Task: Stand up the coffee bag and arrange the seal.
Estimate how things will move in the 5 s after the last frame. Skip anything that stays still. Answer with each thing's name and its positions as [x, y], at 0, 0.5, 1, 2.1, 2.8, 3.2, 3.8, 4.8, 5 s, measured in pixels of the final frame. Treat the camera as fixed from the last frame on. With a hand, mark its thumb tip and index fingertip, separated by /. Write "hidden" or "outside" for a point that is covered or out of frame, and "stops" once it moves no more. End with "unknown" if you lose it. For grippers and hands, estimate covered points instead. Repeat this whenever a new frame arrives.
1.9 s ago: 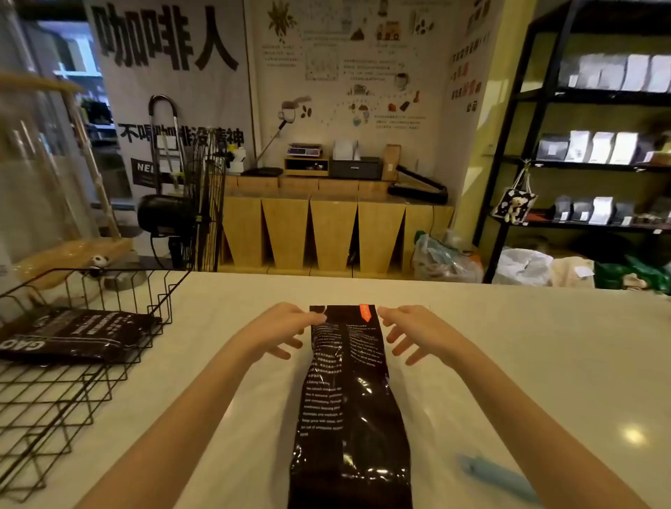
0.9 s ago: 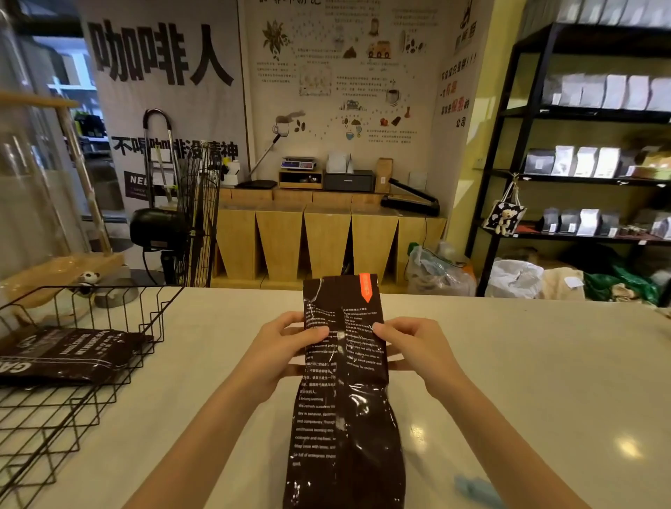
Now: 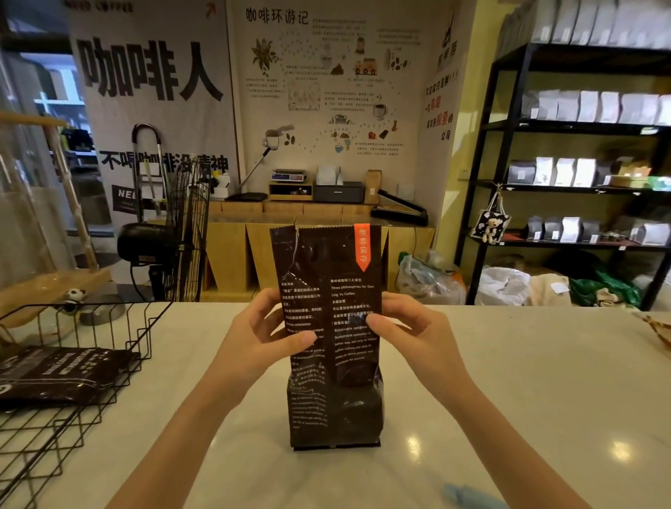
dark brown coffee bag with orange sticker: [333, 338] [333, 337] [334, 334] [340, 333] [346, 337] [338, 341] [343, 332] [350, 335] [350, 331]
left hand: [317, 336]/[304, 291] [327, 334]/[312, 291] [332, 332]/[314, 293] [349, 388]/[319, 323] [348, 386]/[320, 337] [331, 370]/[309, 339] [321, 347]/[301, 304] [396, 422]/[307, 339] [394, 419]/[311, 337]
right hand: [370, 317]/[365, 305] [362, 352]/[364, 332] [365, 307]/[378, 263] [276, 211]/[315, 234] [282, 211]/[317, 239] [270, 210]/[297, 234] [365, 197]/[361, 190] [377, 241]/[388, 248] [382, 238]/[392, 247]

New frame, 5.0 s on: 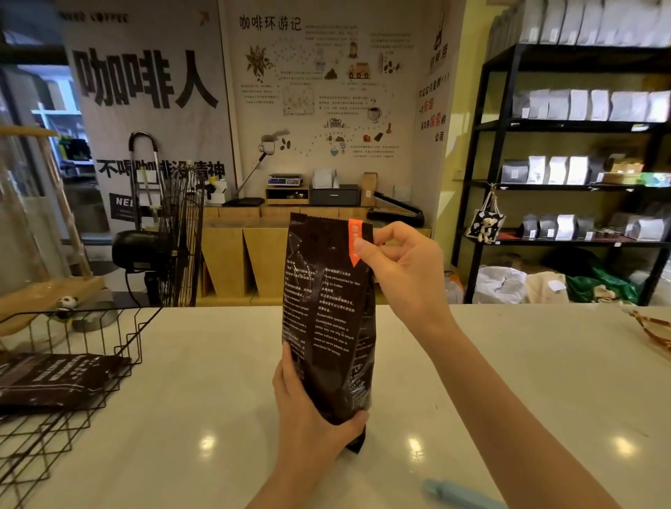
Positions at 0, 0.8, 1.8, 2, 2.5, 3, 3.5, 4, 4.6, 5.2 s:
dark brown coffee bag with orange sticker: [329, 330] [323, 337] [310, 344] [306, 340] [306, 332] [303, 334] [312, 342] [311, 341] [310, 343] [312, 352]
left hand: [376, 415]/[294, 337] [335, 369]/[295, 318] [340, 380]/[289, 321] [354, 382]/[286, 321] [295, 353]/[296, 331] [295, 314]/[288, 292] [301, 301]/[298, 290] [285, 253]/[295, 263] [282, 246]/[272, 215] [304, 291]/[303, 230]
right hand: [356, 238]/[365, 247] [334, 370]/[334, 323] [303, 406]/[330, 343] [310, 403]/[323, 353] [311, 371]/[323, 318] [306, 361]/[318, 317] [327, 302]/[326, 282] [347, 252]/[334, 249] [345, 263]/[337, 252] [338, 287]/[333, 241]

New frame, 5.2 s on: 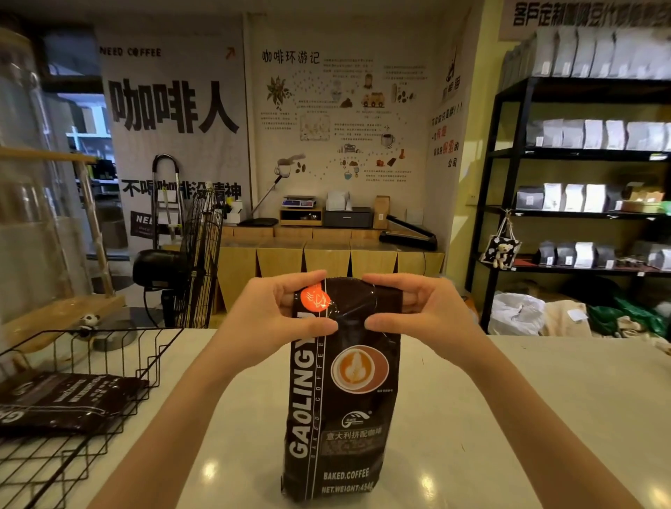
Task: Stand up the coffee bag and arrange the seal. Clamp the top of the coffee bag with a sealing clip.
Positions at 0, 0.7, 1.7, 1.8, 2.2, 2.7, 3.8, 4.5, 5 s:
dark brown coffee bag with orange sticker: [342, 388] [344, 396] [345, 398] [344, 397] [342, 395] [344, 395] [335, 404] [338, 394] [338, 389]
left hand: [334, 324]/[334, 262] [352, 313]/[357, 271] [347, 319]/[347, 309] [345, 317]/[342, 308] [342, 313]/[338, 314] [351, 311]/[338, 290] [311, 310]/[332, 327] [318, 316]/[322, 313] [319, 307]/[321, 303]
right hand: [369, 322]/[364, 274] [373, 315]/[358, 282] [369, 319]/[356, 310] [368, 317]/[354, 301] [381, 327]/[372, 309] [374, 322]/[372, 318] [367, 311]/[352, 297] [371, 318]/[356, 300] outside

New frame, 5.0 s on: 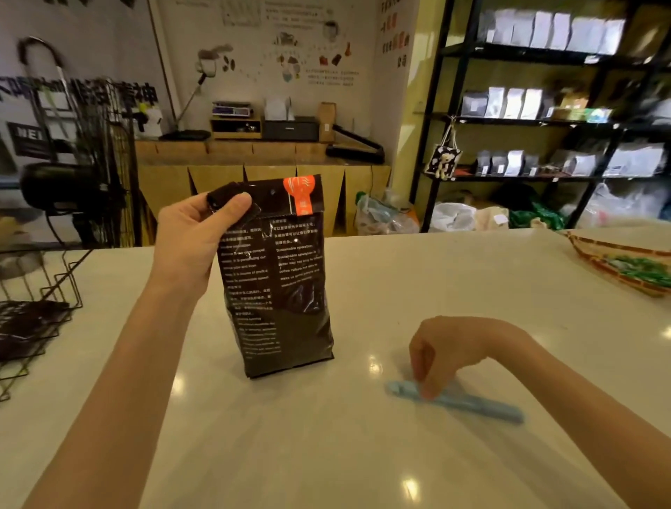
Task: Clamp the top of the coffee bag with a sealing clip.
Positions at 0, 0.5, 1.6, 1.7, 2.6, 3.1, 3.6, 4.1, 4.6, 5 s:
dark brown coffee bag with orange sticker: [277, 278] [277, 281] [264, 272] [267, 274] [272, 282] [270, 280] [273, 277] stops
light blue sealing clip: [456, 401] [437, 310] [254, 95] [240, 90] [187, 116] [164, 134] [142, 132] [131, 139] [158, 151] [138, 157]
left hand: [247, 195]/[249, 190] [246, 200]/[248, 195] [247, 189]/[236, 179] [246, 191]/[244, 186] [254, 198]/[246, 183] [250, 195]/[252, 177] [251, 196]/[258, 173] [259, 204]/[172, 146] [226, 201]/[241, 194] [218, 214]/[222, 193]
right hand: [419, 400]/[418, 383] [408, 274]/[397, 265] [376, 107]/[364, 73] [365, 119]/[352, 88] [271, 190]/[260, 172] [278, 197]/[269, 167] [262, 199]/[247, 174] [253, 200]/[239, 184] [254, 199]/[246, 187] [249, 202]/[241, 193]

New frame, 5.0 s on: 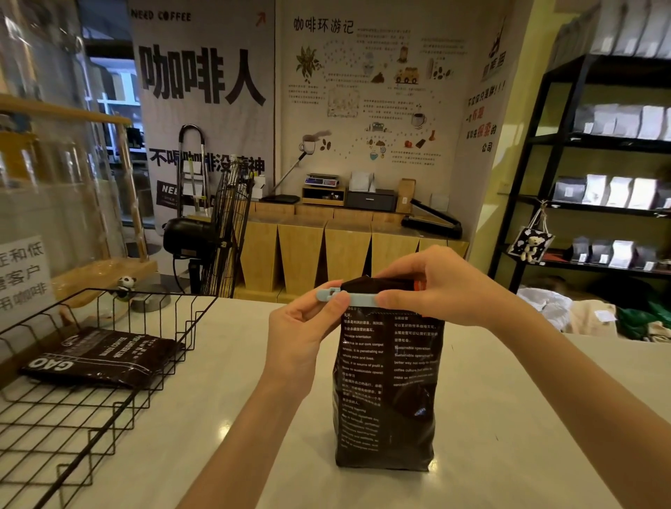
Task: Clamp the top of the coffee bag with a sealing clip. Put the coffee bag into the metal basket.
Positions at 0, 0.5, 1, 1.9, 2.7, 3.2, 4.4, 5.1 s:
dark brown coffee bag with orange sticker: [388, 376] [386, 376] [387, 375] [386, 376] [388, 374] [389, 373] [345, 372] [120, 321]
light blue sealing clip: [369, 300] [348, 298] [350, 300] [349, 298] [391, 298] [388, 291] [309, 278] [21, 207]
left hand: [346, 303]/[347, 281] [342, 301]/[346, 282] [337, 301]/[349, 283] [339, 297]/[342, 278] [365, 301]/[357, 280] [393, 335]/[375, 312] [323, 311]/[317, 314] [61, 255]/[61, 255]
right hand: [372, 294]/[362, 282] [340, 295]/[353, 294] [347, 296]/[347, 292] [335, 292]/[346, 285] [415, 359]/[414, 317] [393, 418]/[399, 356] [391, 397]/[392, 359] [198, 312]/[180, 311]

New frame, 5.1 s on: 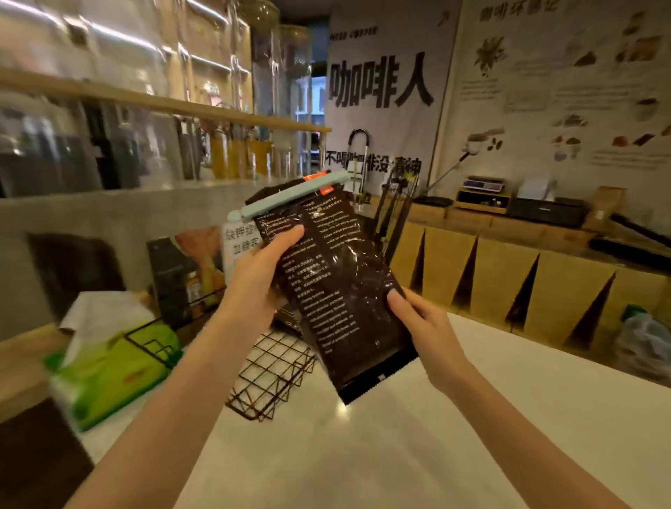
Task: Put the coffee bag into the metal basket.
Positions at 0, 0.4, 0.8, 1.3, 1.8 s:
dark brown coffee bag with orange sticker: [330, 288] [251, 279] [251, 310] [247, 333] [248, 335]
light blue sealing clip: [291, 195] [191, 225] [205, 252] [194, 285] [194, 290]
left hand: [306, 232]/[301, 232] [217, 246]/[209, 248] [221, 269]/[219, 269] [217, 308]/[215, 303] [217, 310]/[214, 308]
right hand: [386, 294]/[369, 290] [289, 258]/[279, 271] [283, 292]/[278, 303] [279, 312]/[275, 324] [273, 316]/[275, 323]

